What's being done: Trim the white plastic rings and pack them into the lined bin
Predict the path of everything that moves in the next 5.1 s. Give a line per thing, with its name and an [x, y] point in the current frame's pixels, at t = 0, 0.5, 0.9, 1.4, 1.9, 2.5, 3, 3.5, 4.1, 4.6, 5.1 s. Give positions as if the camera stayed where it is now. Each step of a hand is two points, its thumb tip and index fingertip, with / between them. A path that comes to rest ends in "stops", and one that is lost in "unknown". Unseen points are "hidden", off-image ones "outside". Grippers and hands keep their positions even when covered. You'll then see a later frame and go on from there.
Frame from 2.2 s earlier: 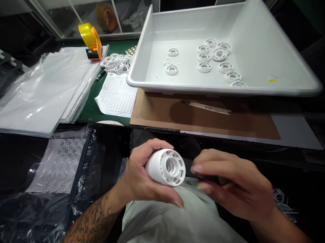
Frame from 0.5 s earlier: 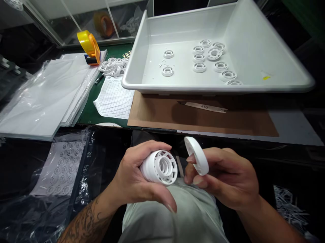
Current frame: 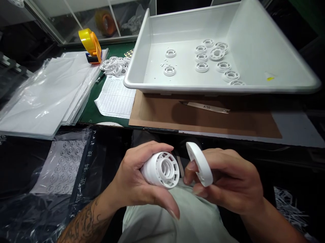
tall stack of white plastic rings: [161, 169] [159, 168] [153, 166] [151, 167] [156, 167] [152, 171] [152, 172] [155, 183] stops
short stack of white plastic rings: [200, 164] [174, 169] [185, 164] [219, 153] [208, 153] [198, 153] [194, 157] [181, 172] [190, 178] [188, 186] [194, 185]
left hand: [184, 229]/[174, 151] [187, 228]/[180, 150] [183, 202]/[175, 147] [180, 209]/[175, 150] [183, 205]/[177, 148] [133, 149]/[170, 137] [139, 151]/[171, 138] [162, 152]/[173, 142] [161, 155]/[177, 144] [159, 163]/[178, 144] [158, 158]/[178, 144]
right hand: [190, 188]/[186, 175] [172, 195]/[178, 190] [176, 193]/[174, 183] [208, 186]/[199, 160] unknown

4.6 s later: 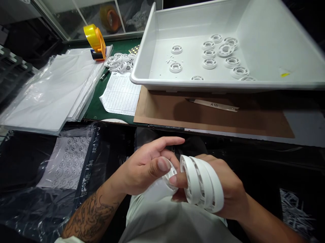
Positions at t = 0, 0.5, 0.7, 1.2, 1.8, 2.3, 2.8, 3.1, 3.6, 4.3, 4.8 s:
tall stack of white plastic rings: [164, 182] [163, 181] [162, 167] [166, 173] [146, 153] [137, 147] [138, 163] [151, 161] [152, 166] [152, 169] [153, 166]
short stack of white plastic rings: [202, 183] [208, 182] [204, 183] [199, 182] [185, 111] [177, 112] stops
slim metal utility knife: [214, 105] [214, 105] [214, 105] [214, 105] [214, 105] [198, 100] [212, 113] hidden hidden hidden hidden
left hand: [171, 159]/[187, 141] [171, 154]/[186, 141] [181, 197]/[179, 132] [190, 228]/[178, 117] [154, 145]/[155, 123] [151, 145]/[147, 127] [166, 205]/[150, 129] [177, 206]/[153, 113] [192, 215]/[139, 106] [192, 217]/[140, 106] [188, 204]/[144, 107]
right hand: [170, 195]/[169, 190] [170, 199]/[168, 189] [169, 199]/[165, 188] [176, 204]/[170, 194] [178, 125]/[183, 130] [197, 109]/[195, 103] [211, 116]/[202, 107] [177, 153]/[157, 132] [167, 169]/[149, 145] [169, 172]/[150, 152] [168, 165]/[150, 149]

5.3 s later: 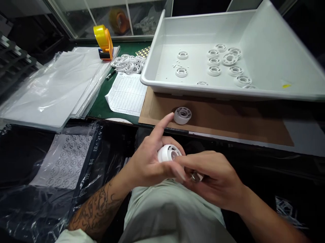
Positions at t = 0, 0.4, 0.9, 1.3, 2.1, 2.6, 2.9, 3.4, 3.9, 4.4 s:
tall stack of white plastic rings: [169, 156] [167, 165] [167, 167] [164, 168] [166, 167] [180, 148] [183, 149] [181, 151] [176, 153] [186, 147]
slim metal utility knife: [196, 176] [230, 170] [224, 175] [236, 164] [223, 173] [216, 156] [216, 161] [215, 163] [199, 166] [213, 162]
left hand: [184, 174]/[171, 113] [162, 140]/[178, 119] [158, 142]/[178, 117] [154, 142]/[178, 118] [141, 127]/[179, 116] [150, 117]/[174, 119] [148, 116]/[178, 118] [147, 117]/[181, 117] [150, 117]/[182, 118] [145, 114]/[182, 117]
right hand: [179, 176]/[168, 167] [199, 166]/[193, 159] [194, 174]/[185, 166] [200, 162]/[194, 158] [188, 175]/[188, 171] [183, 154]/[182, 157] [180, 166]/[186, 165] [182, 165]/[184, 167] [171, 171]/[174, 170] [179, 164]/[179, 159]

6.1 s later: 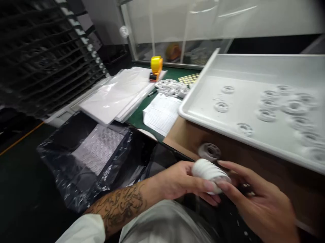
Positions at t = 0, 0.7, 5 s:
tall stack of white plastic rings: [210, 175] [211, 146] hidden
left hand: [221, 189]/[216, 185] [205, 161]/[201, 154] [96, 139]/[94, 140]

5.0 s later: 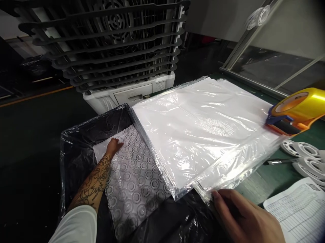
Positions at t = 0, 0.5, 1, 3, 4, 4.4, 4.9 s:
tall stack of white plastic rings: hidden [115, 137] [113, 136] [109, 139] hidden hidden hidden
left hand: [123, 142]/[120, 140] [121, 137]/[118, 137] [118, 135]/[115, 135] [115, 142]/[113, 140] [112, 145]/[109, 143] [114, 148]/[111, 145] [114, 147]/[112, 144]

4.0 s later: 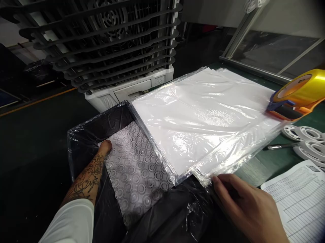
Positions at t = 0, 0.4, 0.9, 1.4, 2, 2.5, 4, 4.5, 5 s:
right hand: [213, 180]/[214, 185] [213, 179]/[213, 184] [212, 178]/[214, 185] [215, 177]/[216, 186] [215, 178]/[216, 186] [215, 178]/[217, 187] [209, 171]/[212, 180] unknown

